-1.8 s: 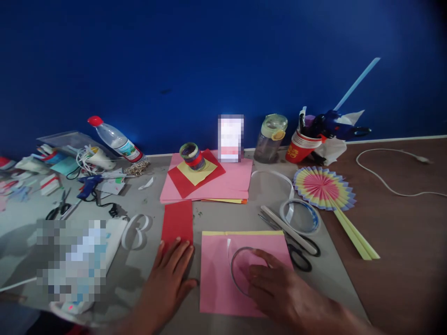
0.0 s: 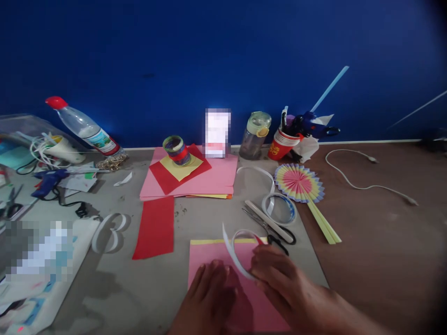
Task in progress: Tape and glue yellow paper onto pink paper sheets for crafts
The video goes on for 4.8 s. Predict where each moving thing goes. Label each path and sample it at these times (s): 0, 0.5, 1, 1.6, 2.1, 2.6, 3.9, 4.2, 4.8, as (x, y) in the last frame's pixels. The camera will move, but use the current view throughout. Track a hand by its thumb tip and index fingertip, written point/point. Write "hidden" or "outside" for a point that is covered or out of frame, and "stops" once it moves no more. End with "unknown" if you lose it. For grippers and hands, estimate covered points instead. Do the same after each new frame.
white tape roll with red-printed core: (247, 251) (263, 213) (264, 201) (249, 250) (257, 236) (271, 238) (266, 234) (266, 229) (263, 226)
pink paper sheet with yellow edge: (234, 284) (231, 287) (250, 269) (249, 268) (249, 268) (249, 268) (239, 259) (238, 258) (233, 257)
white tape roll with blue-printed core: (279, 208) (279, 208) (275, 182) stops
pleated paper fan with yellow handle: (299, 182) (299, 182) (310, 177) stops
left hand: (229, 317)/(234, 293) (216, 308)/(229, 293) (237, 302)/(243, 277) (216, 231)/(220, 219) (219, 227)/(214, 231) (209, 237)/(214, 238) (207, 233)/(209, 222) (202, 231)/(205, 221) (195, 228)/(198, 220)
right hand: (269, 275)/(253, 273) (269, 230)/(260, 228) (276, 218)/(266, 212) (268, 283)/(262, 284) (263, 267)/(255, 258) (263, 245)/(264, 257) (260, 252)/(250, 249) (260, 244)/(250, 240) (247, 244)/(238, 237)

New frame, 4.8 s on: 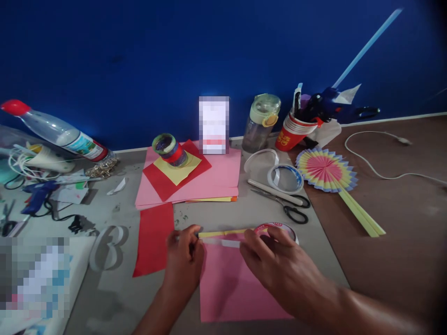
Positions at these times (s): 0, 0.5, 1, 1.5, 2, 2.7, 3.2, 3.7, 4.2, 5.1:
white tape roll with red-printed core: (275, 235) (275, 236) (275, 236) (279, 233) (275, 237) (254, 233) (256, 240) (255, 258) (254, 274) (253, 262)
pink paper sheet with yellow edge: (242, 274) (242, 274) (242, 269) (242, 266) (236, 263) (229, 291) (234, 294) (245, 301) (231, 300) (227, 303)
left hand: (197, 239)/(201, 229) (199, 240)/(202, 229) (199, 236)/(203, 227) (195, 236)/(193, 226) (201, 240)/(194, 222) (202, 243)/(202, 243) (201, 238)/(201, 243) (208, 242)/(206, 247) (207, 242)/(208, 240) (205, 243)/(206, 240)
right hand: (258, 258)/(246, 251) (255, 262)/(245, 249) (259, 259)/(247, 249) (262, 256)/(247, 247) (264, 284)/(240, 260) (229, 278)/(216, 262) (251, 288)/(228, 273) unknown

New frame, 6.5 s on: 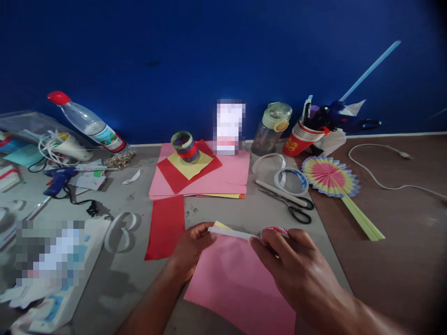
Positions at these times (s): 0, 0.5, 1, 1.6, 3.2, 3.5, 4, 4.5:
white tape roll with red-printed core: (278, 236) (276, 237) (278, 243) (289, 225) (319, 291) (318, 278) (304, 249) (298, 245)
pink paper sheet with yellow edge: (240, 283) (241, 282) (241, 283) (248, 282) (261, 281) stops
left hand: (220, 234)/(220, 225) (221, 231)/(222, 225) (219, 231)/(222, 227) (216, 231)/(209, 215) (243, 303)/(259, 290) (237, 300)/(243, 292) (222, 272)/(227, 280) (206, 262)/(211, 269)
right hand: (270, 252)/(254, 242) (269, 252)/(255, 246) (270, 259)/(255, 251) (291, 249)/(268, 236) (288, 273)/(293, 285) (339, 309)/(319, 318) (293, 271)/(277, 262) (296, 261)/(284, 261)

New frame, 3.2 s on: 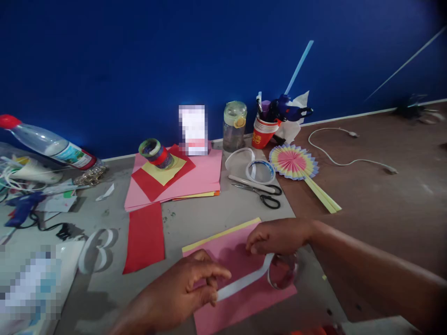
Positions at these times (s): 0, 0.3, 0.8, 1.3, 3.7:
white tape roll with red-printed core: (282, 269) (279, 257) (267, 233) (263, 231) (270, 240)
left hand: (215, 296)/(231, 280) (210, 294)/(217, 285) (195, 270)/(202, 277) (183, 264)/(189, 270) (180, 265)/(178, 262)
right hand: (258, 258)/(264, 269) (294, 281)/(278, 293) (259, 255)/(245, 250) (259, 246)/(251, 248) unknown

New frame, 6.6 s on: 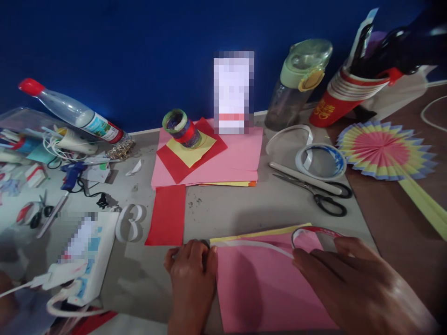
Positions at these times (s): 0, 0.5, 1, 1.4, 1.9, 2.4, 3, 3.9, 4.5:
white tape roll with red-printed core: (317, 241) (317, 241) (316, 240) (316, 237) (316, 235) (318, 235) (333, 232) hidden hidden
left hand: (209, 247)/(206, 258) (242, 275)/(245, 257) (249, 273)/(251, 253) (249, 273)/(252, 253) (252, 271)/(257, 253) (253, 270)/(258, 251) (254, 270)/(260, 250) (250, 267)/(259, 249) (249, 270)/(257, 250)
right hand: (323, 270)/(293, 260) (318, 268)/(294, 263) (317, 265)/(298, 265) (312, 254)/(297, 259) (311, 249)/(299, 261) (307, 251)/(297, 255) (302, 252)/(309, 240) (344, 235)/(358, 249) (336, 226)/(348, 238)

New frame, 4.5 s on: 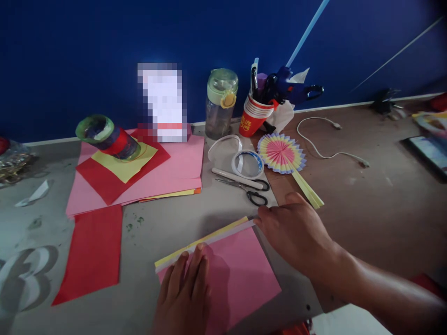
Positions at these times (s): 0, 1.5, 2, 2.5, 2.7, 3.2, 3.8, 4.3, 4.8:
white tape roll with red-printed core: hidden hidden hidden hidden hidden (312, 239) (306, 236) (300, 237) (320, 225)
pink paper sheet with yellow edge: (217, 280) (217, 280) (217, 280) (217, 280) (217, 280) (228, 296) (223, 295) (219, 305) (234, 287)
left hand: (201, 282)/(206, 259) (199, 281)/(207, 258) (199, 282)/(207, 259) (192, 288)/(202, 272) (198, 281)/(209, 263) (269, 244)/(271, 250) (256, 246)/(264, 256) (259, 243)/(263, 253) (233, 228)/(242, 217)

